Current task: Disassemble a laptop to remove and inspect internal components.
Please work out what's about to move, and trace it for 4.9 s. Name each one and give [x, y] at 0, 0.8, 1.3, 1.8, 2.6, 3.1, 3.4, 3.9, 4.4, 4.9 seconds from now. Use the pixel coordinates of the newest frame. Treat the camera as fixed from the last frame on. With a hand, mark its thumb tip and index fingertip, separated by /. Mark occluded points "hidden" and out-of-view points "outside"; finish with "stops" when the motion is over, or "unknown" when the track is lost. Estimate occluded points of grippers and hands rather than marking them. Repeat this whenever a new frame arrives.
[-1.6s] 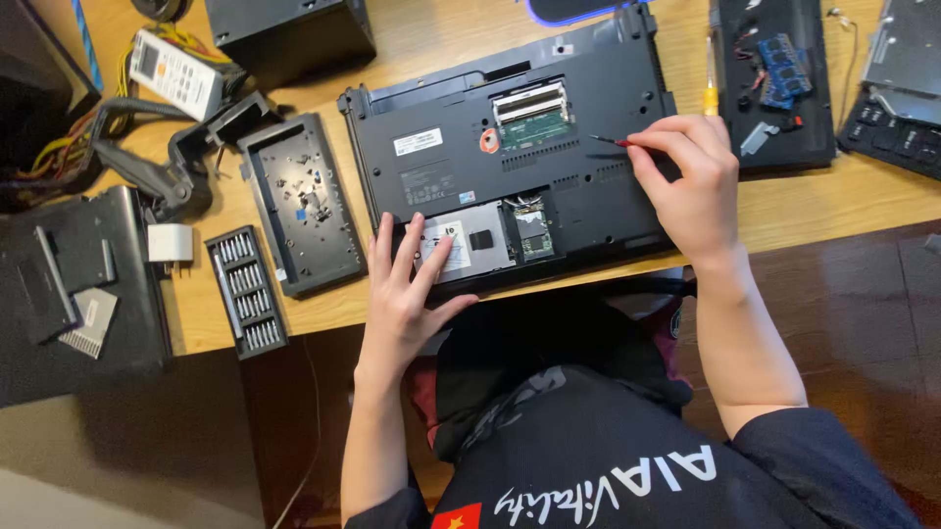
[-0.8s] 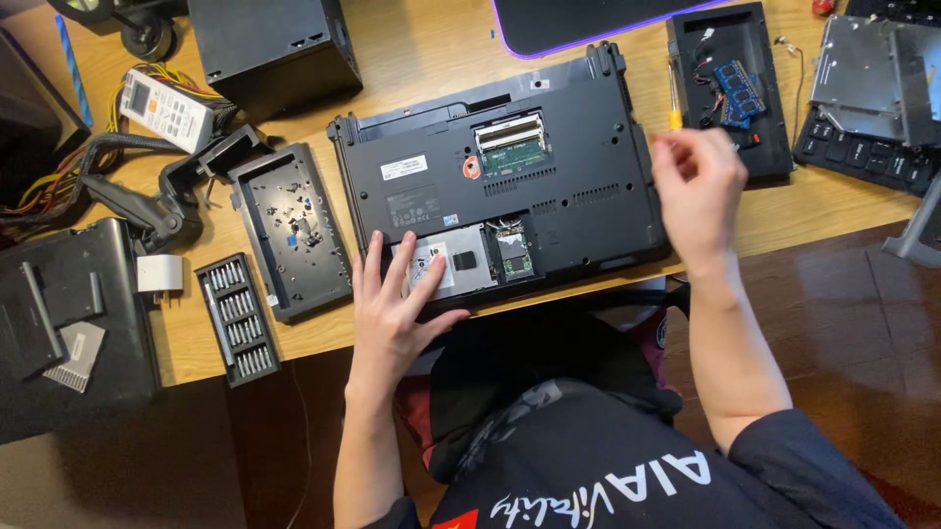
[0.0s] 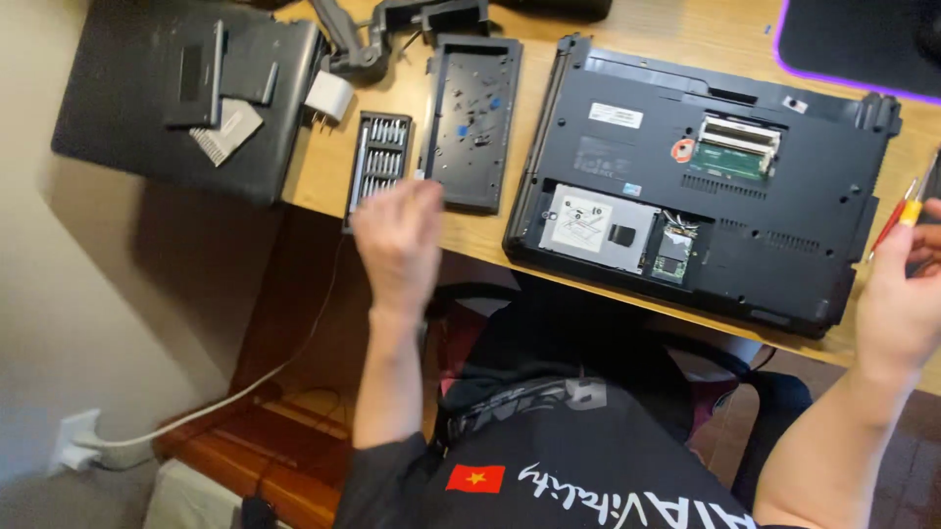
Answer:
black screwdriver bit holder: [379, 168] [379, 168] [373, 174] [373, 175] [638, 198] [639, 200] [638, 204] [628, 204] [617, 195] [617, 195]
silver precision screwdriver: [359, 165] hidden hidden hidden hidden hidden hidden hidden [685, 280] [693, 309]
left hand: [435, 205]/[434, 187] [357, 150]/[350, 152] [386, 170]/[356, 154] [398, 190]/[359, 148] [658, 211]/[627, 150] [649, 202]/[628, 155] [641, 196]/[626, 159] [645, 194]/[634, 173] [636, 249]/[629, 238] [659, 305]/[654, 294]
right hand: [898, 232]/[913, 216] [838, 253]/[847, 237] [831, 258]/[841, 243] [838, 251]/[845, 243] [812, 265]/[824, 254] [644, 285]/[663, 233] [647, 285]/[664, 234] [647, 285]/[664, 243] [707, 314]/[693, 289] [737, 314]/[719, 304]

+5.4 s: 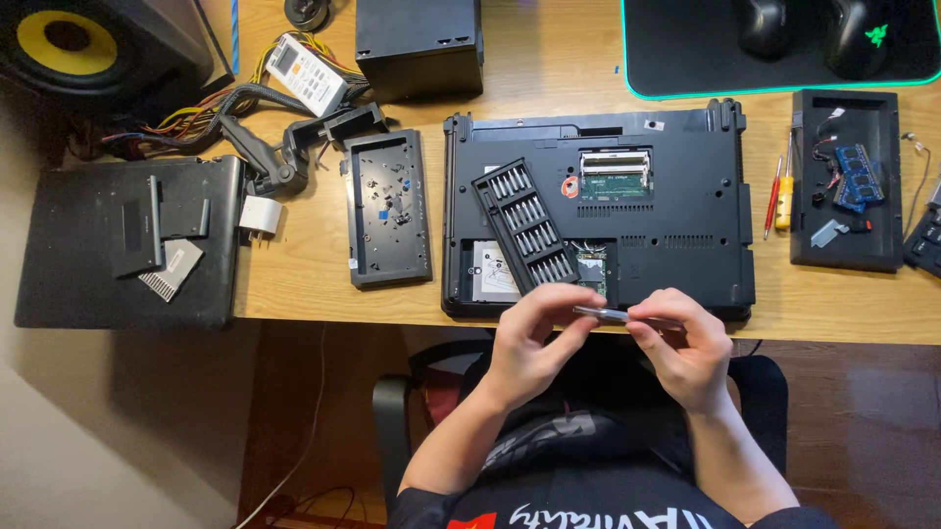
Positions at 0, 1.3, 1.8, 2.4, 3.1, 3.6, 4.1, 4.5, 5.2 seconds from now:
silver precision screwdriver: [628, 317] [641, 303] [701, 231] [696, 241] [681, 243] [680, 244] [678, 247] [670, 254] [658, 324]
left hand: [594, 326]/[589, 300] [590, 321]/[590, 295] [514, 283]/[502, 245] [529, 256]/[522, 225] [536, 222]/[526, 199] [530, 208]/[523, 203] [593, 299]/[596, 284] [601, 302]/[594, 290] [612, 333]/[610, 311]
right hand: [629, 325]/[636, 310] [660, 311]/[661, 294] [709, 236]/[714, 235] [699, 240]/[705, 242] [685, 241]/[691, 243] [683, 243]/[688, 243] [683, 247]/[690, 242] [670, 254]/[679, 247] [666, 324]/[668, 317]

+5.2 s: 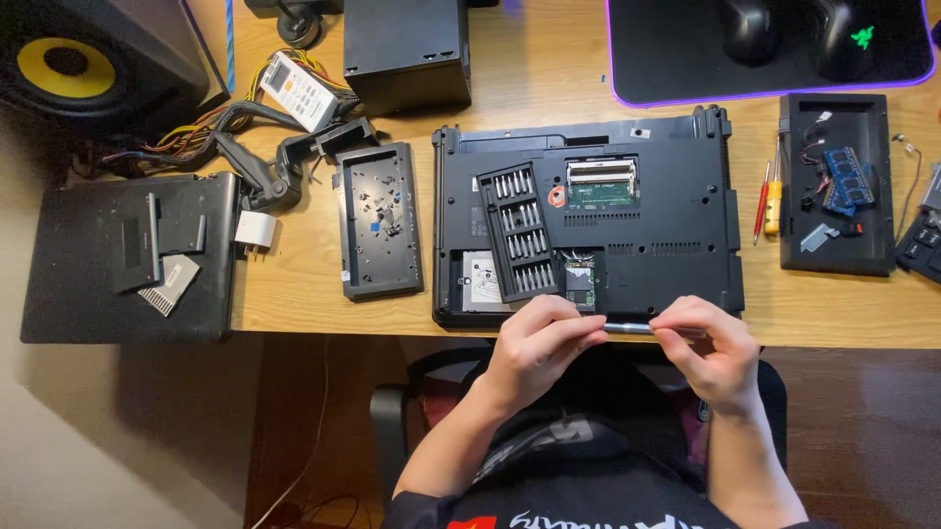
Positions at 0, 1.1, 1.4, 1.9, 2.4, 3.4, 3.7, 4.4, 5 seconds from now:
silver precision screwdriver: [651, 329] [656, 346] [658, 355] stops
left hand: [604, 339]/[601, 317] [614, 359]/[608, 337] [616, 368]/[608, 346] [616, 377]/[610, 352] [622, 377]/[616, 351] [613, 371]/[603, 352] stops
right hand: [662, 329]/[664, 322] [659, 350]/[667, 336] [660, 362]/[673, 346] [656, 370]/[661, 353] [658, 367]/[665, 348] [665, 372]/[679, 352] [664, 370]/[677, 349] stops

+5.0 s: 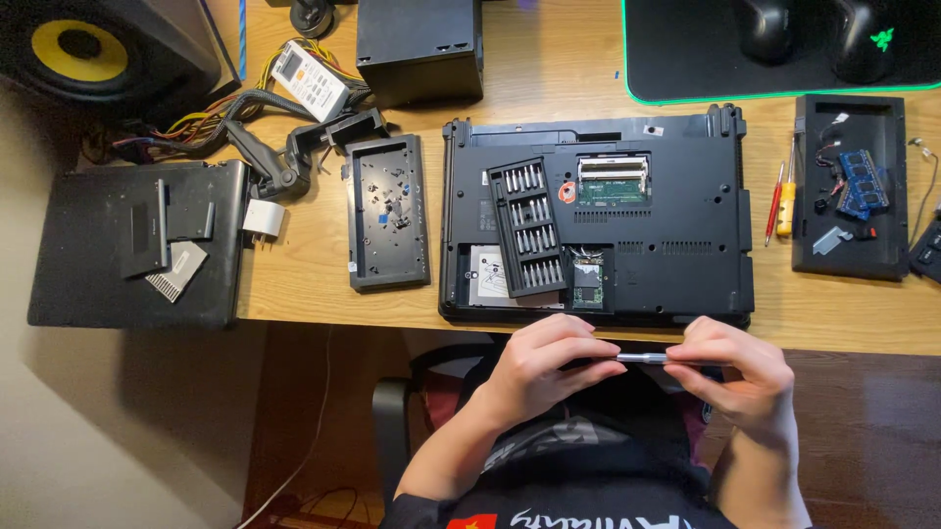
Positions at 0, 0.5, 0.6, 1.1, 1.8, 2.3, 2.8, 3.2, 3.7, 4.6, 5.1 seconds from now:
black screwdriver bit holder: [526, 226] [526, 226] [526, 226] [526, 226] [526, 226] [526, 226] [526, 226] [540, 225] [522, 163] [302, 256] [312, 265]
silver precision screwdriver: [665, 359] [665, 355] [665, 355] [664, 356] [665, 357] [678, 367] [687, 396] [709, 413] [726, 434] [658, 354] [615, 277]
left hand: [619, 372]/[608, 349] [618, 371]/[611, 347] [618, 369]/[611, 345] [612, 364]/[606, 341] [609, 364]/[606, 345] [610, 367]/[602, 349] [499, 263]/[561, 224] [514, 248]/[569, 207] [521, 199]/[517, 138] [335, 256]/[285, 244] [561, 339]/[555, 302]
right hand: [665, 369]/[677, 348] [664, 362]/[675, 344] [664, 363]/[675, 345] [666, 364]/[679, 345] [668, 364]/[678, 347] [680, 369]/[684, 354] [696, 397]/[704, 386] [719, 413]/[724, 406] [738, 436]/[740, 428] [670, 352]/[674, 343] [628, 286]/[621, 265]

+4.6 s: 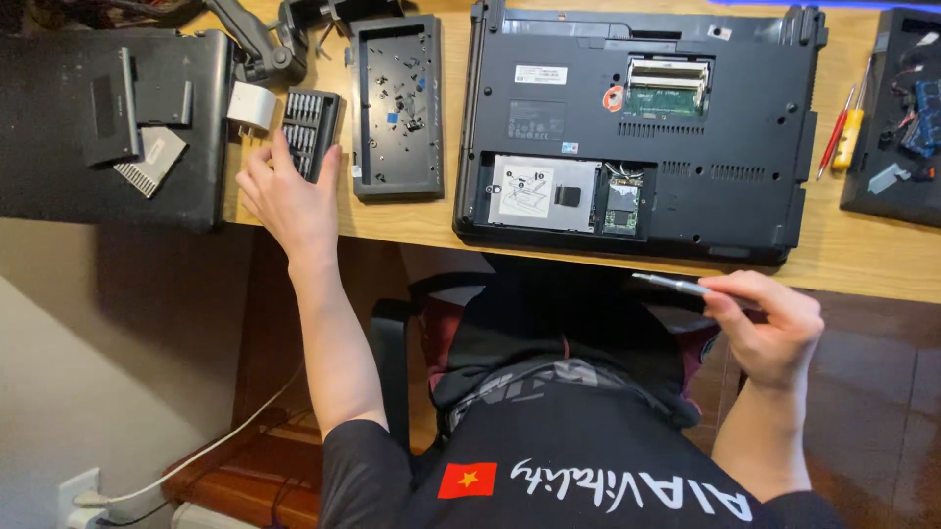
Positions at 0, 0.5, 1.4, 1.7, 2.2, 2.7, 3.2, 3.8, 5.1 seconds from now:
silver precision screwdriver: [692, 289] [670, 199] [532, 175] [517, 177] hidden hidden hidden hidden [687, 211]
left hand: [341, 156]/[283, 135] [593, 266]/[594, 225] [576, 237]/[580, 211] [573, 239]/[578, 210] [575, 242]/[578, 215] [565, 257]/[569, 226] [496, 219]/[484, 190] [497, 219]/[484, 190] [500, 204]/[495, 189]
right hand: [707, 288]/[712, 279] [683, 211]/[681, 187] [552, 183]/[544, 168] [535, 182]/[530, 168] [502, 184]/[501, 169] [484, 178]/[495, 148] [494, 197]/[471, 170] [500, 206]/[467, 177] [717, 208]/[710, 203]

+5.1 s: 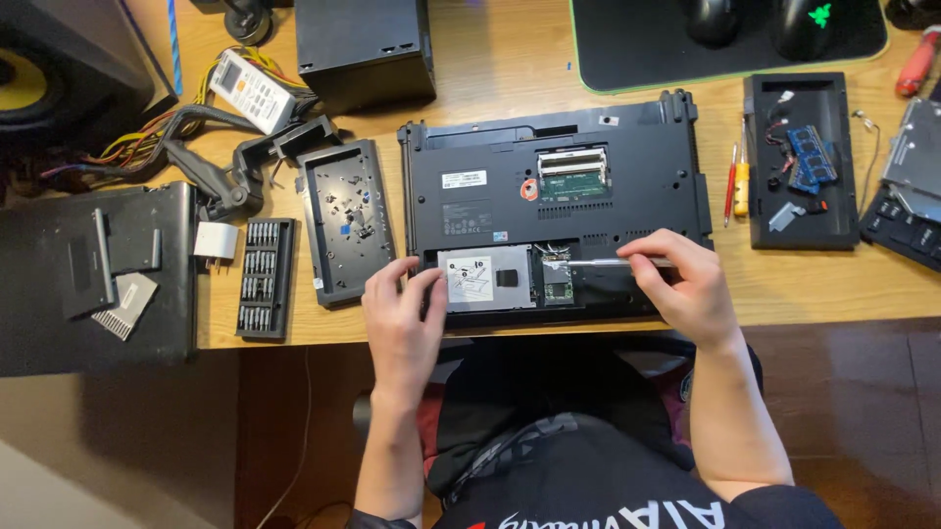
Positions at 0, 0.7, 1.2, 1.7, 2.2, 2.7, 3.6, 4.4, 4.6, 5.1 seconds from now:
silver precision screwdriver: [610, 263] [616, 258] [613, 258] [618, 257] [633, 253] [699, 293] [653, 372] [684, 354] [687, 338] [669, 312]
laptop hard drive: [485, 279] [497, 276] [495, 276] [484, 276] [478, 272] [446, 308] [572, 366] [580, 348] [577, 338] [564, 326]
left hand: [445, 287]/[436, 275] [515, 274]/[507, 273] [518, 268]/[496, 268] [508, 269]/[486, 284] [488, 270]/[476, 288] [420, 314]/[425, 332] [560, 394]/[563, 373] [565, 364]/[568, 338] [560, 358]/[562, 330] [540, 340]/[542, 309]
right hand: [634, 256]/[627, 253] [637, 251]/[632, 248] [636, 250]/[631, 247] [637, 251]/[634, 245] [640, 250]/[642, 235] [740, 259]/[709, 270] [622, 389]/[632, 397] [645, 359]/[640, 359] [643, 347]/[639, 332] [626, 330]/[624, 313]

